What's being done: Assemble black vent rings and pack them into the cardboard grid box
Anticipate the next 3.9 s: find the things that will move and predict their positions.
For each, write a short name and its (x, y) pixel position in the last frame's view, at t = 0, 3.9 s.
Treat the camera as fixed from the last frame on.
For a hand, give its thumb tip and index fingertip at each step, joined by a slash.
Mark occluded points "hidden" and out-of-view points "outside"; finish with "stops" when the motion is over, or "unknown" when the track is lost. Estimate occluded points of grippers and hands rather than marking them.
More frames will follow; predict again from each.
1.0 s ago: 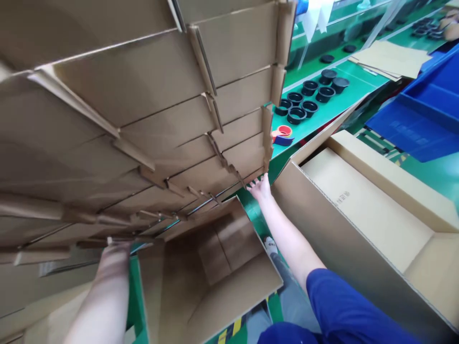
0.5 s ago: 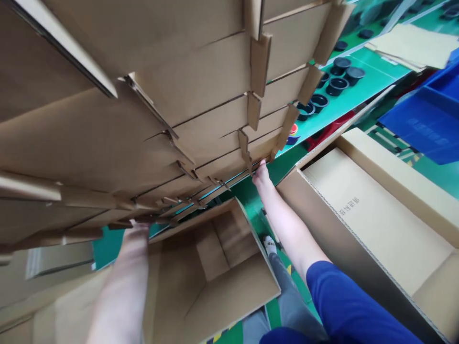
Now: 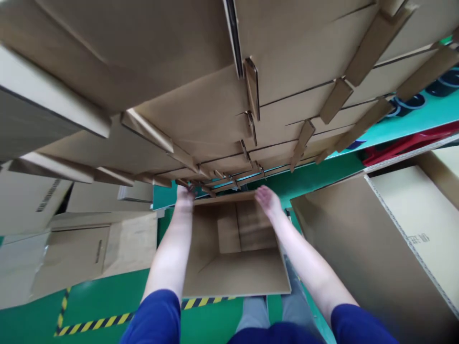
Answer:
right hand: (268, 187)/(268, 184) outside

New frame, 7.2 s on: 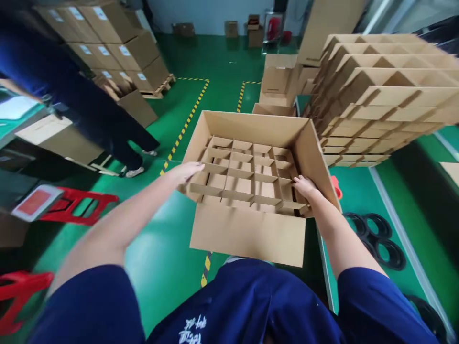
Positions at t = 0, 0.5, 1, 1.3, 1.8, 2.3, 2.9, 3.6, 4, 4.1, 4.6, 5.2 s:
cardboard grid divider: (245, 176) (247, 176) (273, 181) stops
assembled black vent: outside outside outside outside outside (270, 193) (221, 149) hidden hidden hidden hidden hidden
assembled black vent: outside outside outside outside outside (316, 241) (237, 153) (244, 152) stops
right hand: (294, 186)/(293, 191) (284, 191)/(282, 194) unknown

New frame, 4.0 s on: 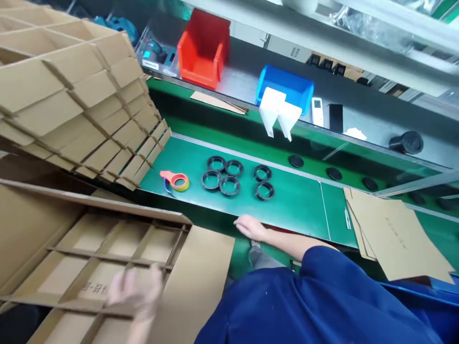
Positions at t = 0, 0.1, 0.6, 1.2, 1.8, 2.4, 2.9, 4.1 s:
black louvered vent cover: hidden hidden (300, 155) (296, 155) (287, 161) (304, 172) (291, 176) (292, 182)
black plastic vent ring: (263, 173) (263, 173) (263, 173) (263, 173) (263, 173) (263, 173) (263, 173) (291, 184)
right hand: (235, 228)/(232, 226) (246, 210)/(243, 206) (301, 203)/(296, 203) (296, 159)/(295, 161) (293, 166)/(288, 174) (313, 165)/(294, 170) (302, 186)/(287, 176) (287, 174)/(287, 168)

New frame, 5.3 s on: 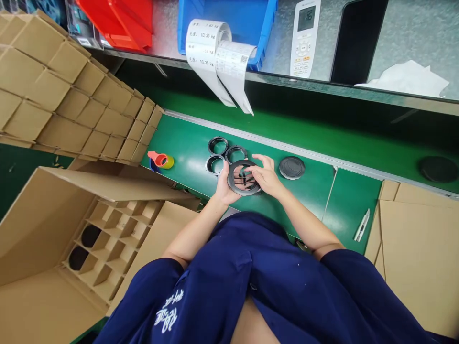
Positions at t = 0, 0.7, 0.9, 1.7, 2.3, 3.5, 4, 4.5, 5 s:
black louvered vent cover: (244, 178) (240, 191) (244, 195) (254, 175) (248, 176) (252, 183) (256, 180) stops
black louvered vent cover: (438, 169) (438, 169) (438, 169) (438, 169) (438, 169) (438, 169) (438, 169) (415, 150) (266, 157)
left hand: (225, 161)/(248, 161) (229, 176)/(247, 179) (233, 180)/(248, 185) (242, 175)/(244, 177) (238, 159)/(250, 158) (222, 186)/(232, 187) (231, 186)/(236, 183) (233, 179)/(234, 176) (259, 154)/(262, 149)
right hand: (253, 171)/(244, 171) (238, 214)/(236, 186) (239, 208)/(241, 180) (245, 185)/(253, 163) (260, 170)/(248, 171) (245, 193)/(249, 171) (303, 148)/(306, 143) (417, 139)/(406, 150) (272, 170)/(271, 180)

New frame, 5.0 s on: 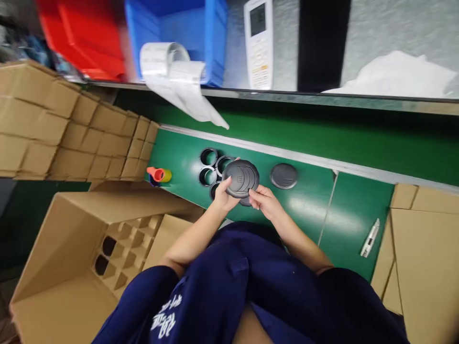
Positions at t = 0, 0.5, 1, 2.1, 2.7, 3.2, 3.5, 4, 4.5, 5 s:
black louvered vent cover: (283, 176) (283, 176) (283, 176) (283, 176) (283, 176) (283, 176) (283, 176) (281, 179) (251, 198) (96, 239)
black louvered vent cover: (246, 192) (246, 192) (246, 192) (246, 192) (246, 192) (246, 192) (246, 192) (254, 195) (167, 234) (87, 256)
black louvered vent cover: (240, 179) (195, 222) (199, 234) (209, 212) (223, 167) (225, 167) (231, 172) stops
left hand: (231, 177)/(240, 166) (169, 216)/(197, 207) (184, 211)/(207, 218) (202, 194)/(219, 202) (196, 196)/(212, 197) (204, 193)/(209, 199) (237, 192)/(237, 189) (257, 214)/(265, 189) (190, 232)/(167, 222) (114, 242)/(94, 244)
right hand: (248, 191)/(252, 199) (217, 206)/(217, 202) (203, 229)/(200, 221) (212, 231)/(208, 213) (221, 182)/(219, 158) (214, 170)/(216, 157) (255, 167)/(260, 154) (278, 190)/(288, 169) (248, 205)/(250, 180) (112, 243)/(102, 224)

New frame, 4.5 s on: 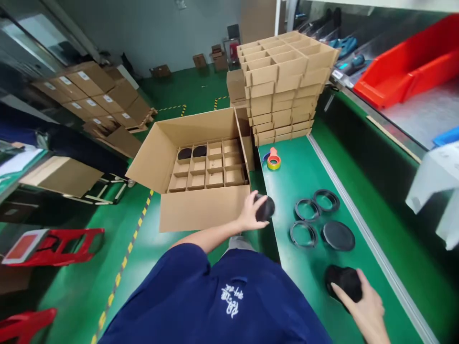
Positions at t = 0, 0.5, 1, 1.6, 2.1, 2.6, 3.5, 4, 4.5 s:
black louvered vent cover: (347, 284) (219, 147) (225, 145) (229, 142) (229, 142) (229, 142) (229, 142) hidden hidden
black louvered vent cover: (264, 207) (202, 145) (209, 145) (214, 145) (214, 145) (214, 145) (214, 145) hidden hidden
black louvered vent cover: (338, 235) (338, 235) (338, 235) (338, 235) (338, 235) (307, 233) (192, 164) hidden hidden
left hand: (266, 223)/(266, 197) (213, 155)/(206, 143) (219, 153)/(218, 146) (225, 153)/(225, 149) (231, 169)/(230, 158) (288, 254)/(301, 227) (196, 161)/(195, 158) unknown
right hand: (333, 282)/(355, 266) (216, 156)/(227, 142) (223, 149)/(230, 143) (218, 162)/(223, 156) (346, 232)/(349, 242) (314, 231)/(316, 244) (220, 191)/(222, 198) (230, 206)/(233, 206) outside

